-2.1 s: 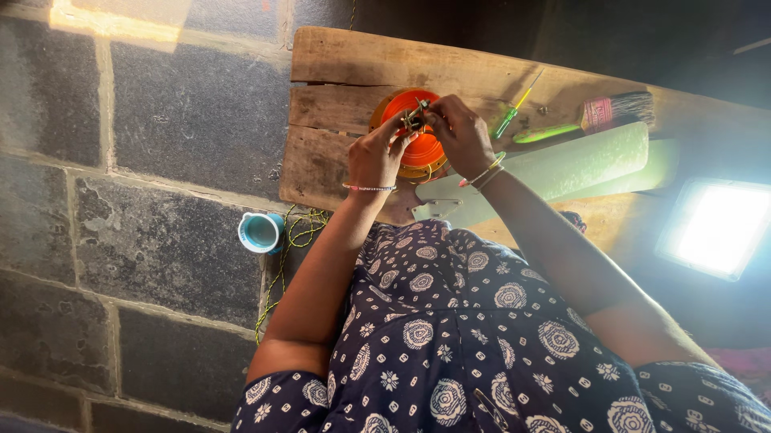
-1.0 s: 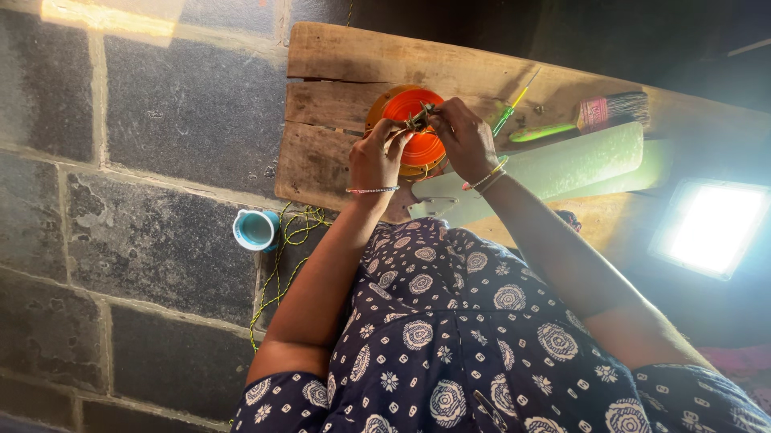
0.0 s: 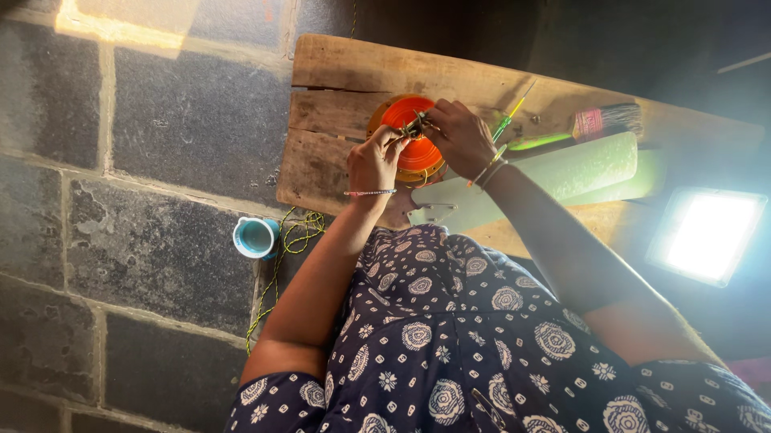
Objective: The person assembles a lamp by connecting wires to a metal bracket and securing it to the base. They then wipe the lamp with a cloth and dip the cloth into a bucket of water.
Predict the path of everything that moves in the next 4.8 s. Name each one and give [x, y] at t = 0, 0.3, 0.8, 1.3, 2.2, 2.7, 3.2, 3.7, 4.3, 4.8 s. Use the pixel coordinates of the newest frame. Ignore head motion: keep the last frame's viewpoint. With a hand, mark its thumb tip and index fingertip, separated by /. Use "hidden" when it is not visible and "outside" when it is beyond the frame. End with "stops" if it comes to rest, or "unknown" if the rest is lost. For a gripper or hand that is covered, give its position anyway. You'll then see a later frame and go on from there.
left hand: [405, 138]/[398, 137] [406, 139]/[399, 134] [408, 143]/[399, 143] [408, 144]/[402, 140] [401, 140]/[398, 127] [407, 136]/[402, 126] [408, 134]/[404, 123] [409, 138]/[412, 111] [410, 138]/[414, 120] [412, 138]/[415, 120]
right hand: [424, 130]/[427, 125] [427, 131]/[428, 117] [427, 132]/[426, 121] [430, 139]/[432, 128] [437, 128]/[427, 111] [433, 119]/[434, 114] [434, 130]/[430, 113] [439, 127]/[435, 119] [440, 123]/[437, 117] [453, 112]/[439, 116]

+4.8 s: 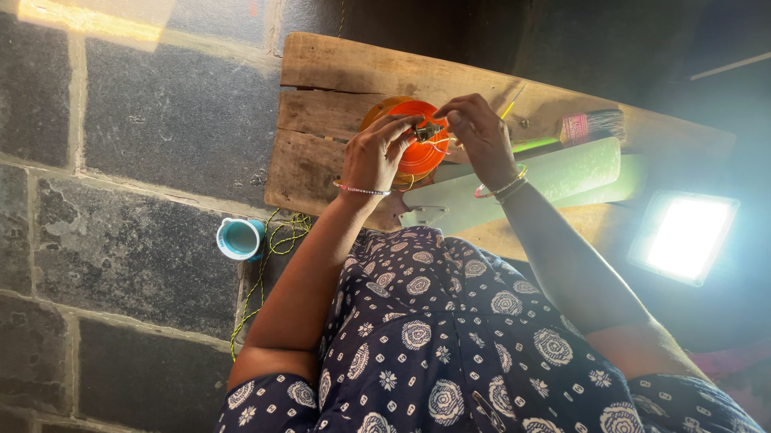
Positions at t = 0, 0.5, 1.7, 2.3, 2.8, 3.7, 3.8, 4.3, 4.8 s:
right hand: [456, 112]/[442, 116] [440, 130]/[439, 116] [437, 126]/[438, 122] [439, 121]/[435, 117] [434, 130]/[431, 114] [437, 133]/[436, 117] stops

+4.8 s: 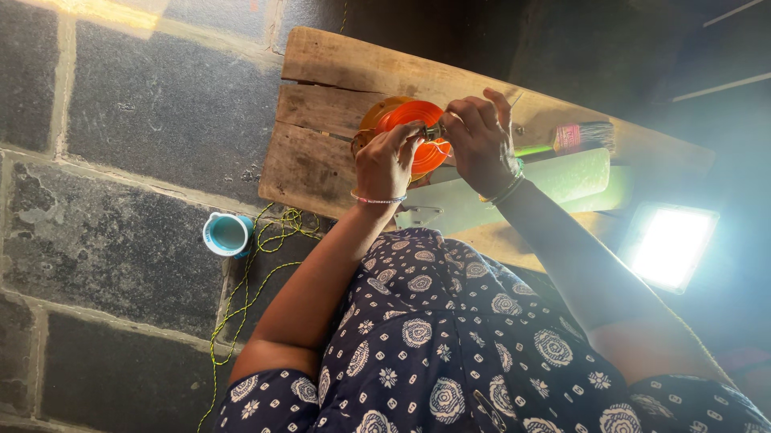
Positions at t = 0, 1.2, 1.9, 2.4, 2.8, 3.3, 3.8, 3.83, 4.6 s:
left hand: [419, 136]/[416, 125] [421, 138]/[417, 125] [419, 136]/[417, 123] [420, 140]/[420, 122] [413, 137]/[399, 111] [420, 132]/[411, 120] [407, 139]/[401, 124] [402, 141]/[397, 124] [374, 158]/[375, 144]
right hand: [444, 131]/[445, 119] [446, 141]/[445, 121] [443, 134]/[443, 122] [439, 143]/[442, 132] [440, 135]/[444, 114] [435, 130]/[439, 120] [440, 130]/[442, 119] [444, 128]/[445, 118] [472, 157]/[465, 150]

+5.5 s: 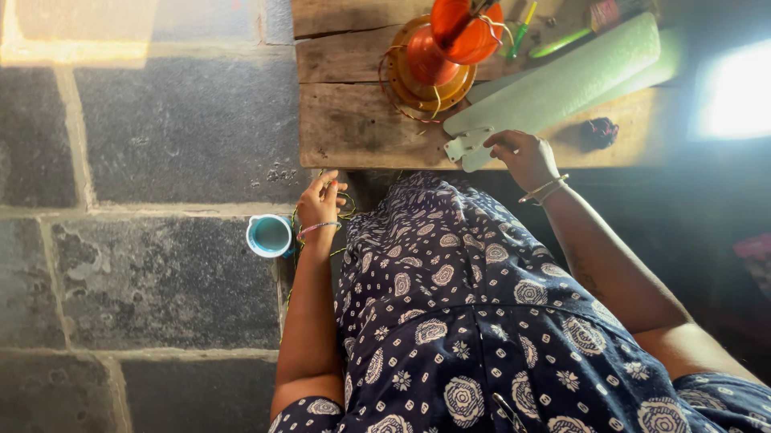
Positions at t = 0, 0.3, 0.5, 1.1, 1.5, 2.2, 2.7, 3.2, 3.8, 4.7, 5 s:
orange lamp-like motor assembly with metal bracket: [441, 51] [441, 51] [441, 51] [441, 51] [441, 51] [441, 51] [441, 51] [441, 51] [434, 52] [430, 59] [419, 70]
dark maroon cloth: [598, 132] [598, 132] [598, 132] [598, 132] [598, 132] [598, 132] [598, 132] [598, 132] [589, 138] [541, 129] [536, 135]
left hand: [335, 184]/[336, 173] [369, 155]/[372, 149] [396, 150]/[396, 143] [441, 143]/[441, 122] [445, 129]/[446, 126] [410, 152]/[416, 142] [424, 157]/[423, 149] [423, 150]/[419, 150] [429, 106]/[411, 91] [443, 95]/[453, 72] [412, 88]/[431, 66]
right hand: [496, 151]/[488, 144] [502, 161]/[495, 156] [495, 158]/[493, 149] [463, 97]/[472, 73] [463, 76]/[469, 57] [509, 148]/[509, 134] [510, 169]/[508, 162] [492, 184]/[488, 179] [571, 154]/[586, 129] [537, 147]/[539, 130] [540, 153]/[532, 138]

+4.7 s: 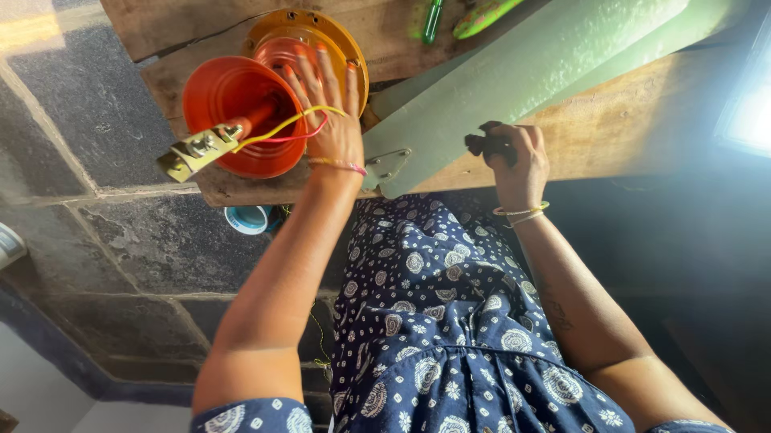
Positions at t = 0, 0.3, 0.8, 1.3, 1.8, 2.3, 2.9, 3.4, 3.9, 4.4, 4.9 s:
orange lamp-like motor assembly with metal bracket: [275, 96] [280, 97] [263, 121] [193, 129] [121, 100] [103, 89] [86, 83] [63, 70] [55, 64] [113, 57] [114, 52]
dark maroon cloth: [493, 143] [493, 152] [477, 158] [311, 118] [225, 68] [165, 8] outside [194, 63] [264, 124] [290, 92] [289, 84]
left hand: [341, 102]/[350, 56] [300, 90]/[321, 44] [275, 112]/[289, 57] [222, 137]/[239, 87] [207, 161]/[182, 98] [204, 157]/[185, 99] [200, 156]/[189, 97] [183, 141]/[191, 85] [203, 84]/[222, 31] [227, 60]/[245, 5] [243, 68]/[261, 24]
right hand: [495, 157]/[497, 131] [500, 166]/[489, 142] [484, 135]/[469, 140] [374, 97]/[354, 88] [262, 55]/[255, 65] [235, 34]/[232, 35] [238, 50]/[225, 32] [313, 91]/[305, 97] [323, 118]/[317, 85] [322, 80]/[313, 49] [316, 83]/[314, 42]

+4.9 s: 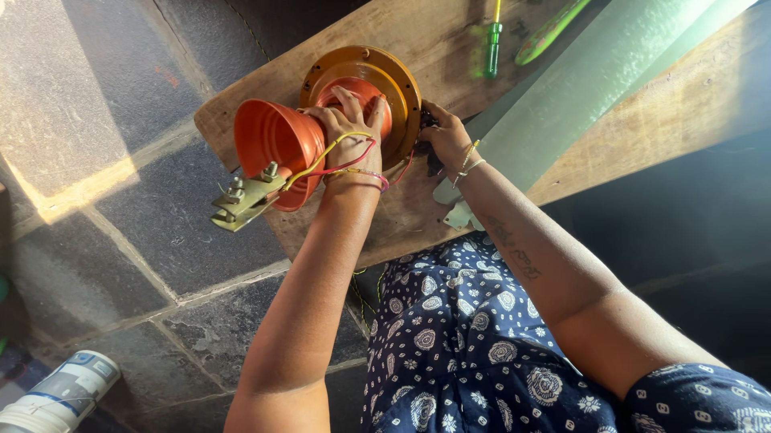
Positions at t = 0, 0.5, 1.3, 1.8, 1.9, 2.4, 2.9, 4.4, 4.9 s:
orange lamp-like motor assembly with metal bracket: [328, 127] [322, 118] [325, 103] stops
dark maroon cloth: [429, 135] [481, 150] [466, 168] [409, 147] [384, 155] [339, 259] [318, 344] outside outside
left hand: [365, 132]/[377, 94] [371, 138]/[370, 92] [475, 195]/[452, 144] [315, 197]/[315, 194] [301, 208]/[297, 206] [279, 286]/[247, 277] [303, 349]/[267, 342] outside outside
right hand: [419, 135]/[413, 101] [500, 115]/[488, 137] [489, 153]/[475, 149] [528, 51]/[522, 34] [496, 62]/[487, 42] [415, 167]/[409, 158] [353, 350]/[356, 335] outside outside

